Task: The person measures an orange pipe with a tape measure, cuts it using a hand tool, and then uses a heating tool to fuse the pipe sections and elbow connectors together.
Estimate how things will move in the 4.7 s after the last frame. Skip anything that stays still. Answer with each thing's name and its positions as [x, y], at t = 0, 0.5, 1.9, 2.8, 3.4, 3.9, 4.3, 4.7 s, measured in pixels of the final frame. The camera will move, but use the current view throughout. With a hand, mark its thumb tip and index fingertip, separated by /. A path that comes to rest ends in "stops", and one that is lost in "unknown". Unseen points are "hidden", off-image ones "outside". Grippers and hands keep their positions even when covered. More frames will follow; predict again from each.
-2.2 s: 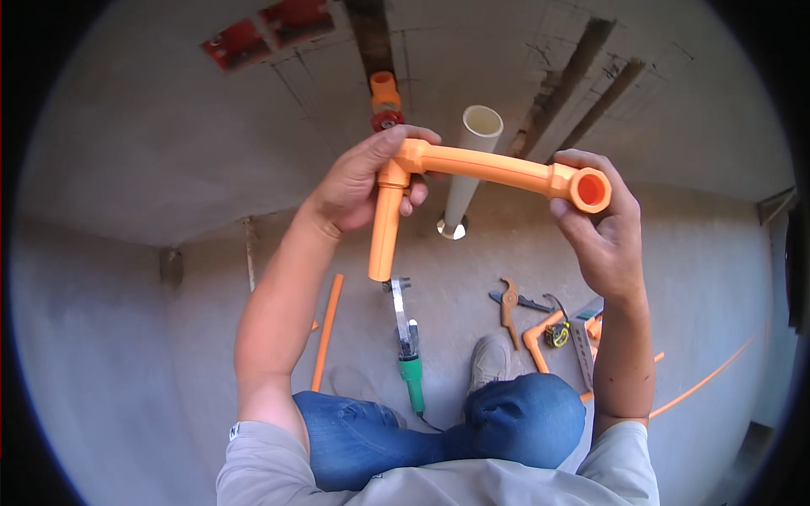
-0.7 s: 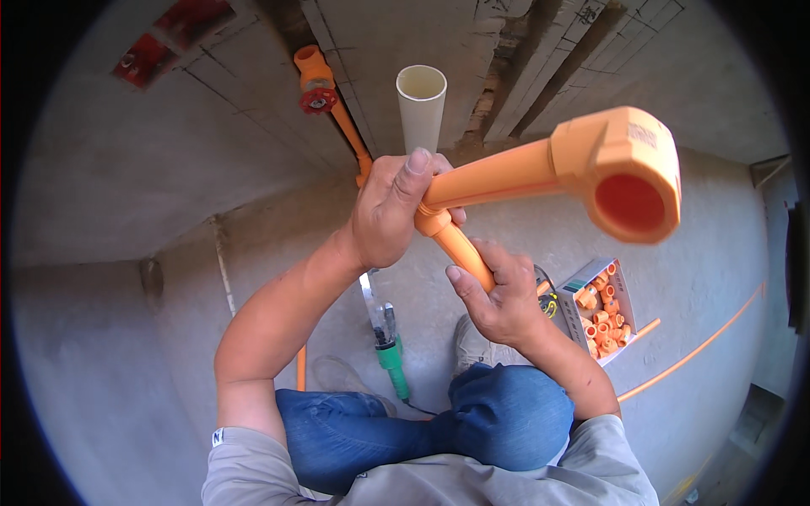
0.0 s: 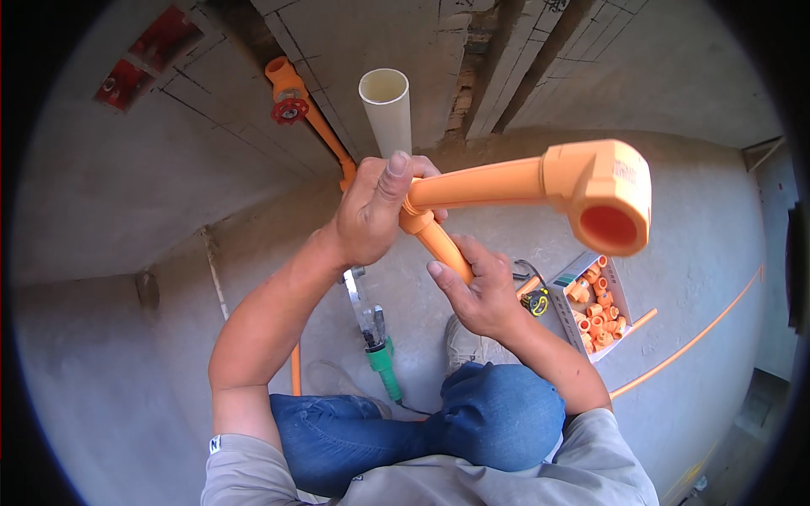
orange pipe assembly with elbows: [430, 194] [408, 192] [389, 203] [344, 207] [248, 287] [266, 287] [252, 306] [276, 297]
orange valve fitting: hidden hidden hidden [582, 269] [329, 245] [324, 311] [319, 308] [342, 324]
left hand: [394, 151]/[443, 194] [438, 239]/[438, 201] [431, 218]/[423, 208] [388, 221]/[380, 222] [258, 276]/[270, 284] [274, 286]/[271, 278] [280, 311]/[279, 289] [293, 313]/[297, 279]
right hand: [433, 265]/[439, 245] [437, 268]/[441, 241] [568, 294]/[577, 287] [577, 273]/[581, 255] [326, 275]/[321, 245] [330, 326]/[308, 305] [327, 324]/[299, 298] [348, 341]/[326, 322]

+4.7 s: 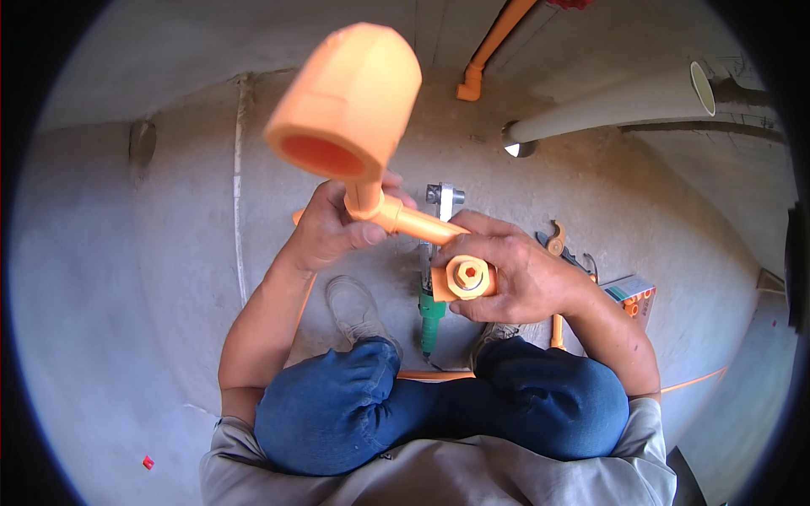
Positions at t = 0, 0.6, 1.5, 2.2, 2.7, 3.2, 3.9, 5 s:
orange pipe assembly with elbows: [367, 202] [371, 234] [359, 271] [329, 205] [328, 197] [340, 196] stops
orange valve fitting: [466, 278] [473, 283] [446, 296] [506, 219] [482, 201] [483, 205] stops
left hand: [392, 237]/[400, 186] [396, 272]/[425, 227] [409, 257]/[413, 264] [372, 210]/[374, 195] [359, 197]/[359, 193] [369, 197]/[370, 194] [369, 199]/[371, 197] [373, 208]/[373, 202]
right hand: [464, 303]/[444, 267] [478, 298]/[465, 273] [462, 305]/[443, 283] [502, 249]/[488, 214] [473, 219]/[473, 201] [470, 219]/[468, 202] [466, 223]/[469, 208] [466, 222]/[469, 210]

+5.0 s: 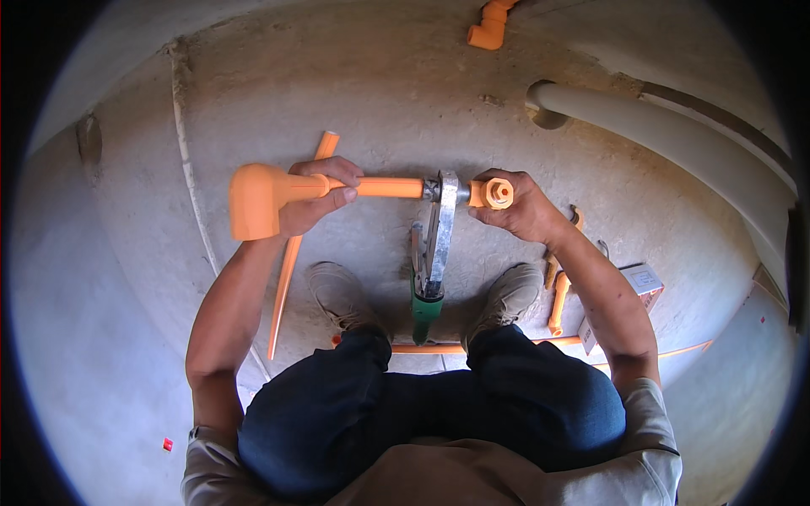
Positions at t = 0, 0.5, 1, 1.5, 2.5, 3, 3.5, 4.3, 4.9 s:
left hand: [354, 192]/[354, 184] [353, 193]/[353, 182] [353, 200]/[355, 183] [353, 199]/[356, 184] [357, 201]/[362, 182] [318, 198]/[345, 147] [330, 163]/[365, 172] stops

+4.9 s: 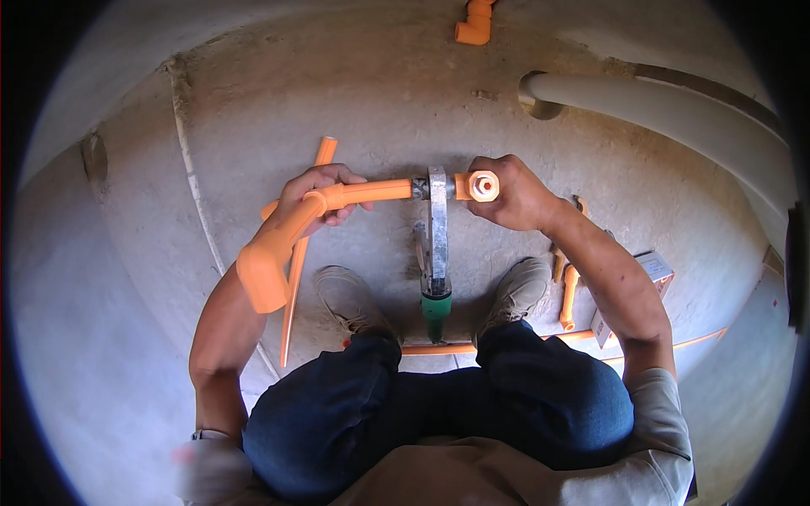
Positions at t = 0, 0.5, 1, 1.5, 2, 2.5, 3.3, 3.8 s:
left hand: [328, 173]/[362, 179] [329, 177]/[361, 182] [328, 179]/[359, 183] [325, 175]/[358, 178] [329, 173]/[364, 178] [329, 172]/[364, 179] [332, 167]/[364, 176] [334, 214]/[340, 182]

